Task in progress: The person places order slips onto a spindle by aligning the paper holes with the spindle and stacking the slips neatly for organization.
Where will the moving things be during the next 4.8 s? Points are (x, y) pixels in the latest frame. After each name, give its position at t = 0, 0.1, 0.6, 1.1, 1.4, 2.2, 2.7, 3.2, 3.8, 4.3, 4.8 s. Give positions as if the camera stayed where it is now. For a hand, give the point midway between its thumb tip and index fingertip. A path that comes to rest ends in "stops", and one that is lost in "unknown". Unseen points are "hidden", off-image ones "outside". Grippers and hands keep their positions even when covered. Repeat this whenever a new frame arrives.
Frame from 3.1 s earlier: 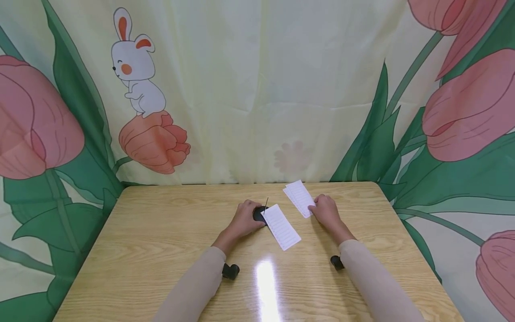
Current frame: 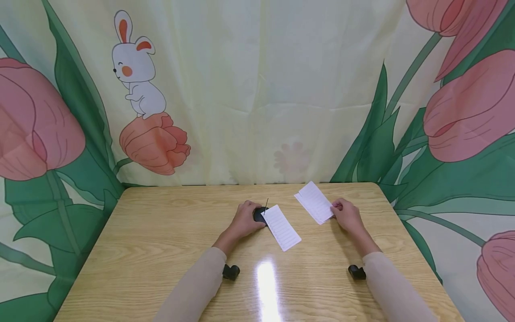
white lined order slip: (316, 202) (317, 202) (322, 198) (323, 195) (320, 193) (308, 192) (297, 194) (291, 195) (291, 197) stops
left hand: (267, 216) (266, 216) (266, 215) (265, 211) (262, 205) (261, 190) (267, 185) (271, 186) (272, 188) (272, 193) (271, 195)
right hand: (336, 208) (336, 208) (343, 206) (345, 201) (344, 199) (332, 198) (321, 200) (314, 201) stops

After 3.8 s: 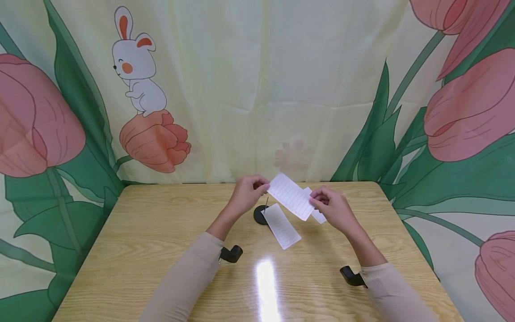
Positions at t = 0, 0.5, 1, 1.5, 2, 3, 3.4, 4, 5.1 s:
white lined order slip: (291, 196) (292, 200) (292, 200) (291, 201) (290, 202) (290, 203) (290, 204) (287, 209) (282, 219)
left hand: (272, 186) (272, 191) (272, 193) (272, 194) (271, 194) (270, 196) (271, 196) (271, 196) (269, 202)
right hand: (313, 201) (314, 202) (313, 203) (313, 204) (313, 205) (311, 205) (311, 208) (307, 216) (300, 228)

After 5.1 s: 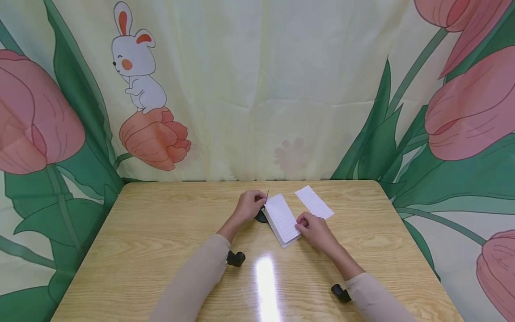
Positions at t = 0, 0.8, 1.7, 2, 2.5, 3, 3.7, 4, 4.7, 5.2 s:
left hand: (269, 200) (268, 206) (267, 206) (266, 205) (264, 205) (266, 211) stops
right hand: (300, 226) (297, 230) (299, 229) (308, 224) (323, 210) (329, 208) stops

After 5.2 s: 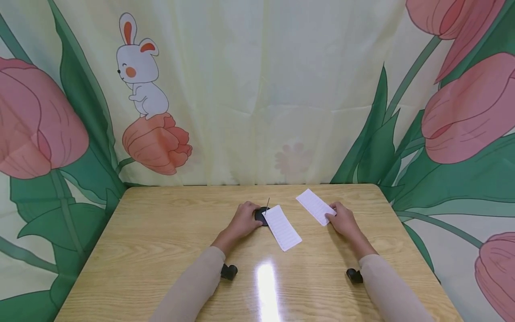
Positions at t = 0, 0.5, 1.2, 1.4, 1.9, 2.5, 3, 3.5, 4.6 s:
white lined order slip: (316, 207) (320, 207) (323, 202) (323, 201) (323, 199) (319, 193) (315, 190) (310, 190) (297, 196)
left hand: (264, 216) (264, 216) (264, 216) (264, 216) (265, 216) (265, 214) (264, 204) (270, 194) (276, 188)
right hand: (332, 213) (337, 213) (342, 209) (343, 208) (344, 205) (341, 199) (336, 195) (332, 195) (318, 202)

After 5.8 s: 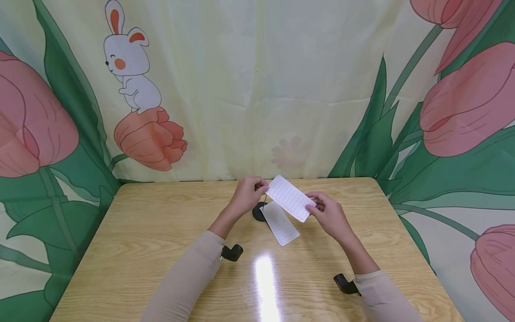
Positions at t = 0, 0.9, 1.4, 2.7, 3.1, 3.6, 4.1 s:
white lined order slip: (291, 198) (291, 199) (290, 201) (284, 214) (283, 218) (282, 221) (281, 222)
left hand: (271, 189) (270, 190) (270, 191) (270, 200) (269, 204) stops
right hand: (309, 202) (309, 204) (308, 205) (301, 219) (298, 223) (297, 226) (295, 227)

